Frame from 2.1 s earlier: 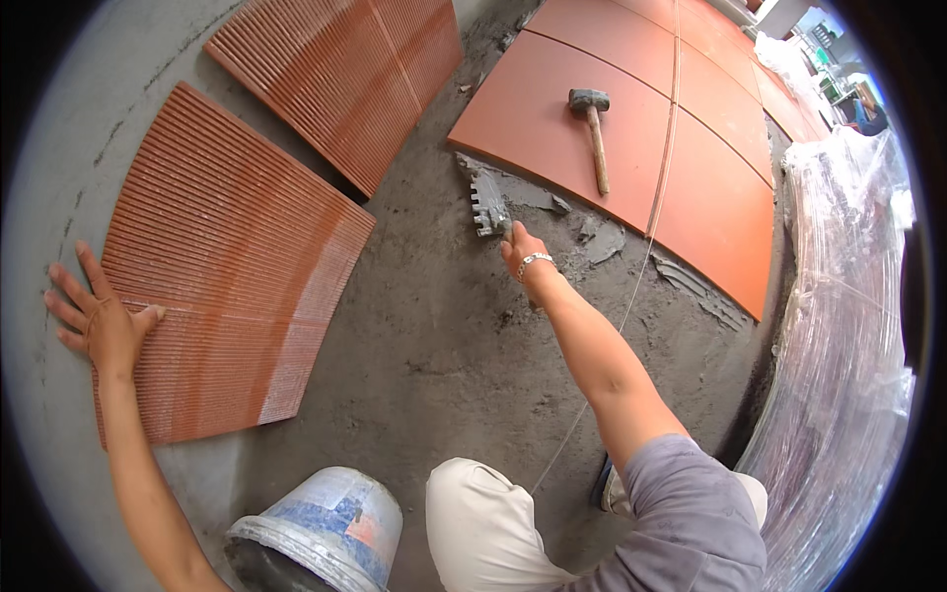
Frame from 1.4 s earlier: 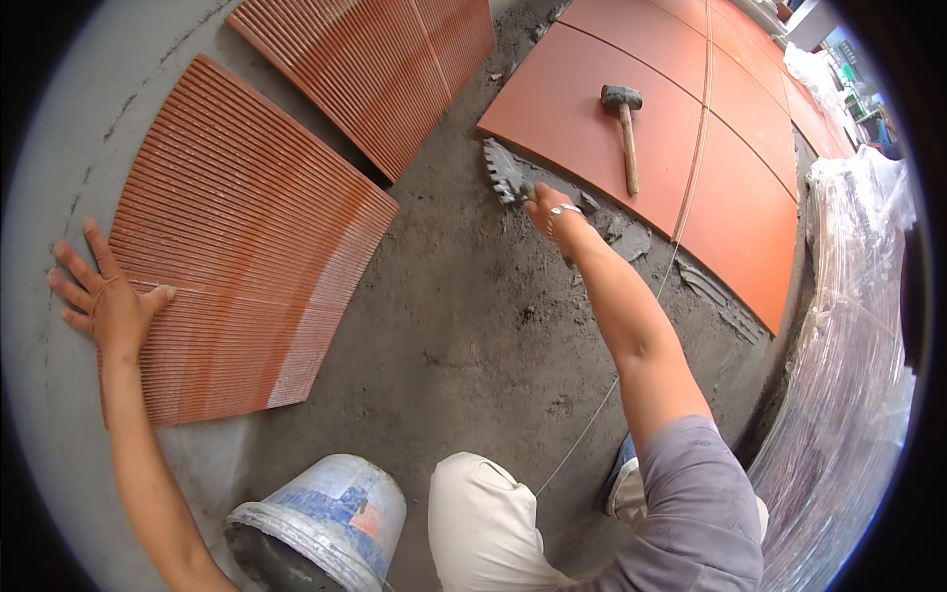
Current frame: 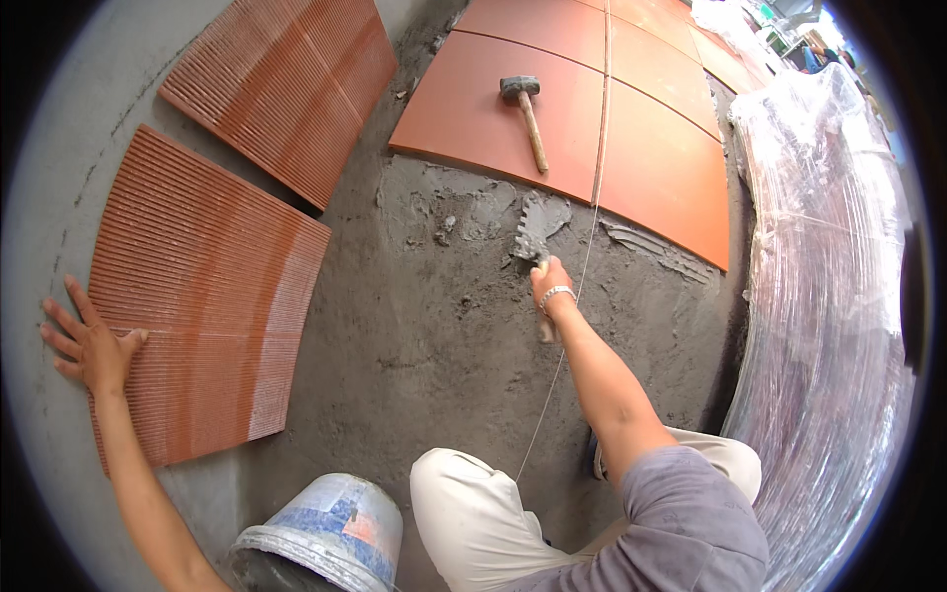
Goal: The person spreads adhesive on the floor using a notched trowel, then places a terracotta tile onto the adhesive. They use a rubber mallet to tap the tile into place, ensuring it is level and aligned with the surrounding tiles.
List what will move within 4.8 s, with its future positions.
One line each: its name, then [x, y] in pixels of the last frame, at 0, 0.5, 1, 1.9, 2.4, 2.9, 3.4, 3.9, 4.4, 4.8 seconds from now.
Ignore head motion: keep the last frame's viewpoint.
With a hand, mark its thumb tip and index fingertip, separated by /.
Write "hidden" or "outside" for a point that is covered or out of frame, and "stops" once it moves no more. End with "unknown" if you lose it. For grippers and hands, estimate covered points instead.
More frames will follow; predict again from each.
notched trowel with wooden handle: [536, 244] [439, 287] [508, 270] [448, 400] [510, 334] stops
right hand: [531, 270]/[544, 261] [461, 320]/[463, 310] [503, 313]/[517, 302] [482, 424]/[487, 410] [470, 373]/[466, 363] [453, 364]/[451, 355] [569, 197]/[569, 197] [524, 229]/[528, 222] [512, 226]/[517, 222] [633, 241]/[626, 244]

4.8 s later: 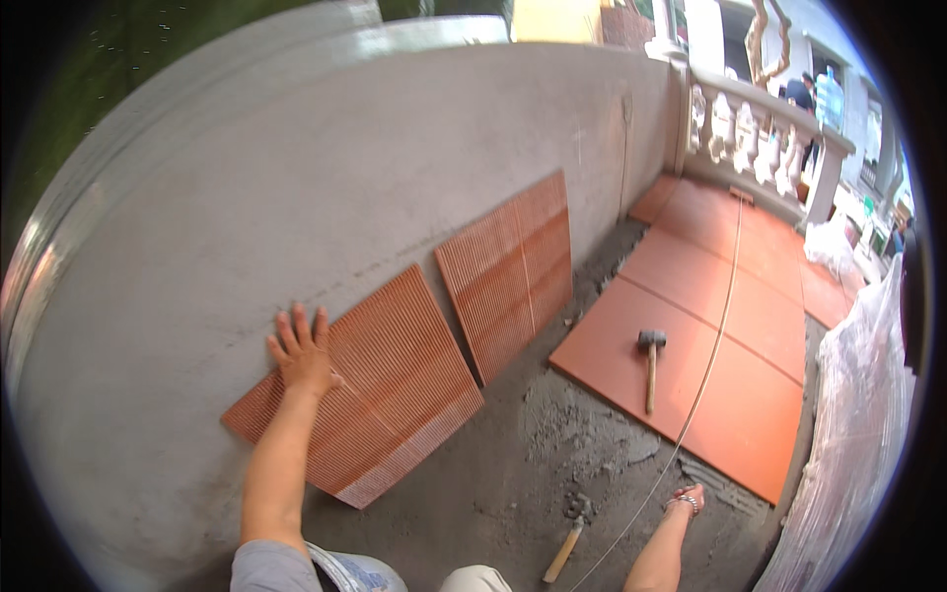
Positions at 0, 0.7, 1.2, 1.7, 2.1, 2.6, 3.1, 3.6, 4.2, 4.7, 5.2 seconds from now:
notched trowel with wooden handle: [577, 525] [577, 525] [573, 513] [576, 522] [567, 536] [693, 423] [715, 448] [697, 440] [402, 536] [407, 577] outside
white and blue plastic adhesive bucket: [355, 574] [355, 574] [355, 574] [355, 574] [355, 574] [355, 574] [355, 574] [355, 574] [329, 576] [352, 574] [345, 579]
right hand: [699, 473]/[693, 476] [594, 488]/[613, 484] [557, 519]/[572, 523] [547, 549]/[563, 551] [546, 556]/[558, 555] [673, 479]/[683, 469] [702, 488]/[714, 487] [693, 473]/[702, 480] [461, 562]/[464, 539] [416, 568]/[420, 557] outside/[401, 587]

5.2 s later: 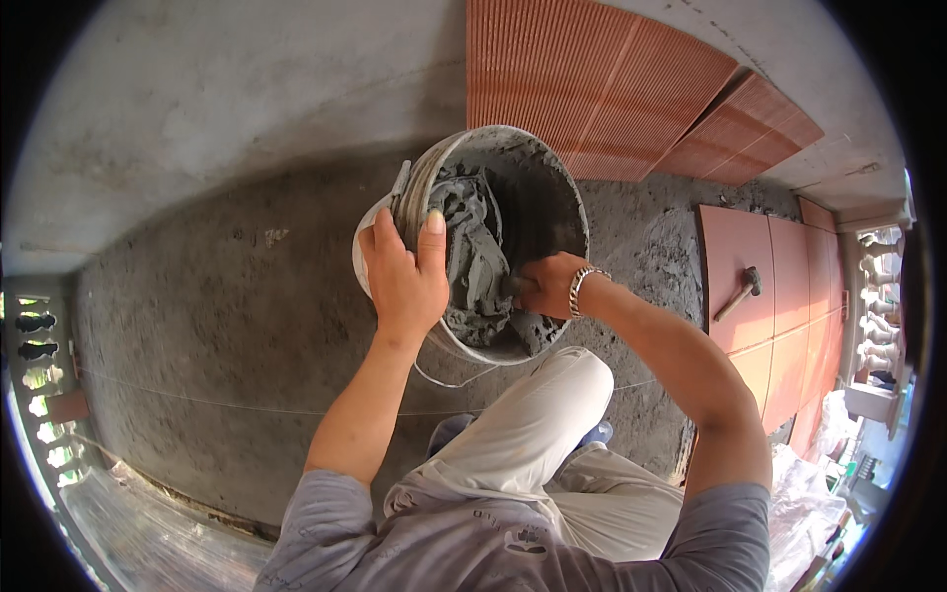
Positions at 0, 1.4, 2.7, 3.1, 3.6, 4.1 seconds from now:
notched trowel with wooden handle: [511, 286] [718, 329] [543, 326] [697, 368] [712, 422] [568, 225]
white and blue plastic adhesive bucket: [473, 246] [498, 256] [503, 248] [506, 246] [502, 246] [510, 248]
left hand: [437, 222]/[386, 208] [439, 223]/[409, 216] [474, 229]/[426, 212] [448, 208]/[414, 201] [449, 210]/[412, 201] [467, 224]/[416, 210]
right hand: [519, 300]/[533, 288] [711, 384]/[722, 370] [551, 355]/[567, 353] [701, 412]/[704, 416] [700, 452]/[706, 450] [583, 246]/[587, 243]

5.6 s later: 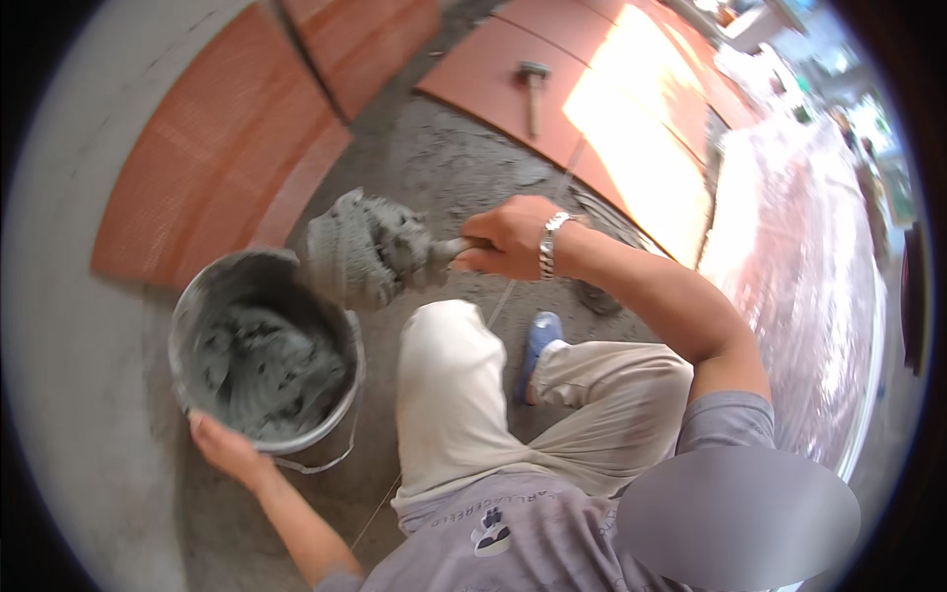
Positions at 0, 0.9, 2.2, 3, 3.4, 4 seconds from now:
notched trowel with wooden handle: [422, 252] [351, 255] [427, 246] [660, 276] [599, 305] [573, 335]
white and blue plastic adhesive bucket: [266, 349] [268, 346] [240, 387] [266, 379] stops
left hand: [194, 413]/[193, 408] [207, 397]/[201, 399] [174, 450]/[181, 433] [163, 301]/[152, 292] [229, 310]/[218, 304] [234, 310]/[217, 309]
right hand: [469, 264]/[492, 252] [413, 263]/[409, 245] [479, 259]/[493, 249] [642, 307]/[653, 310] [605, 330]/[607, 328] [557, 367]/[563, 378]

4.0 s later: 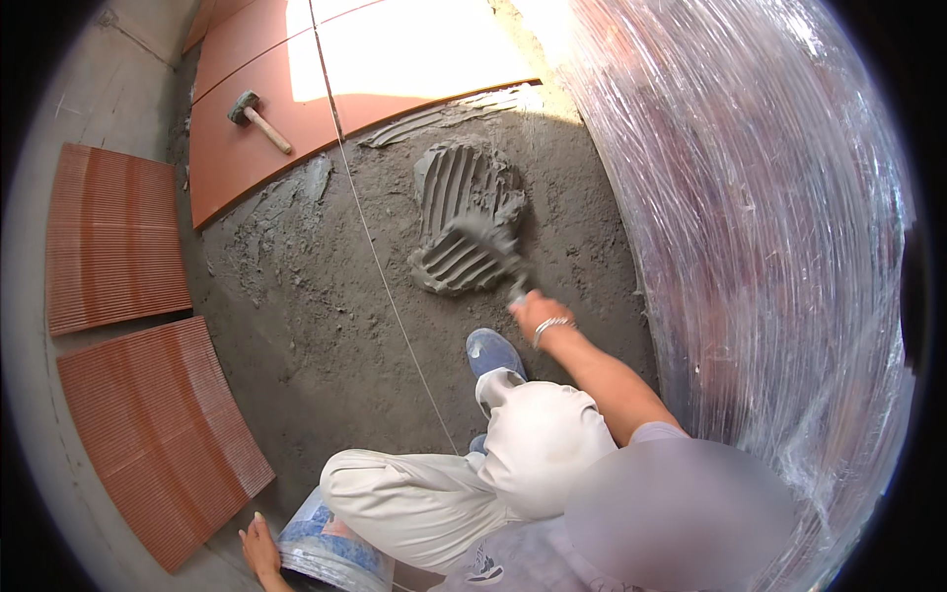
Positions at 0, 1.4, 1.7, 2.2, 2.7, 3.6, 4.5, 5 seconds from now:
notched trowel with wooden handle: [503, 259] [539, 159] [555, 152] [408, 187] [418, 184] [549, 130] [422, 162] [417, 152]
right hand: [516, 305]/[536, 302] [526, 185]/[544, 190] [535, 175]/[548, 182] [417, 216]/[437, 210] [428, 210]/[445, 203] [540, 153]/[552, 157] [430, 195]/[447, 188] [444, 178]/[451, 169]

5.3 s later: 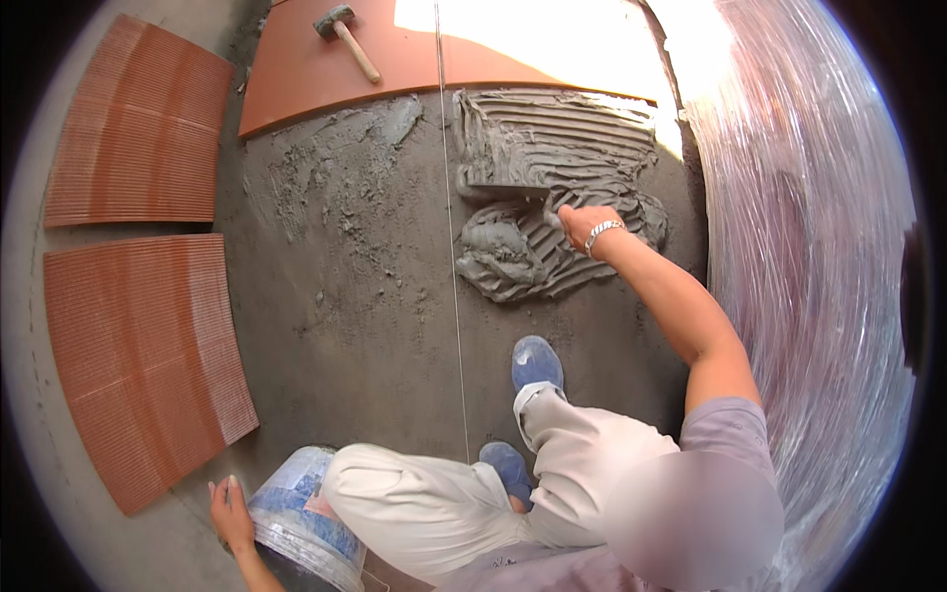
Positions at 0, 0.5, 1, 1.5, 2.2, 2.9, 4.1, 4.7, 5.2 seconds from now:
notched trowel with wooden handle: [533, 198] [564, 298] [562, 344] [572, 343] [625, 257] [615, 228] [619, 166] [632, 302] [643, 314]
left hand: [233, 482]/[231, 482] [238, 474]/[237, 477] [231, 479]/[235, 481] [233, 469]/[236, 481] [223, 461]/[228, 479] [226, 465]/[226, 469] [216, 464]/[219, 473] [216, 455]/[217, 464] [215, 456]/[223, 473]
right hand: [571, 228]/[573, 223] [607, 324]/[611, 316] [595, 365]/[599, 359] [565, 378]/[579, 378] [618, 295]/[627, 292] [603, 257]/[618, 258] [590, 147]/[581, 154] [609, 285]/[596, 291] [620, 340]/[627, 338]

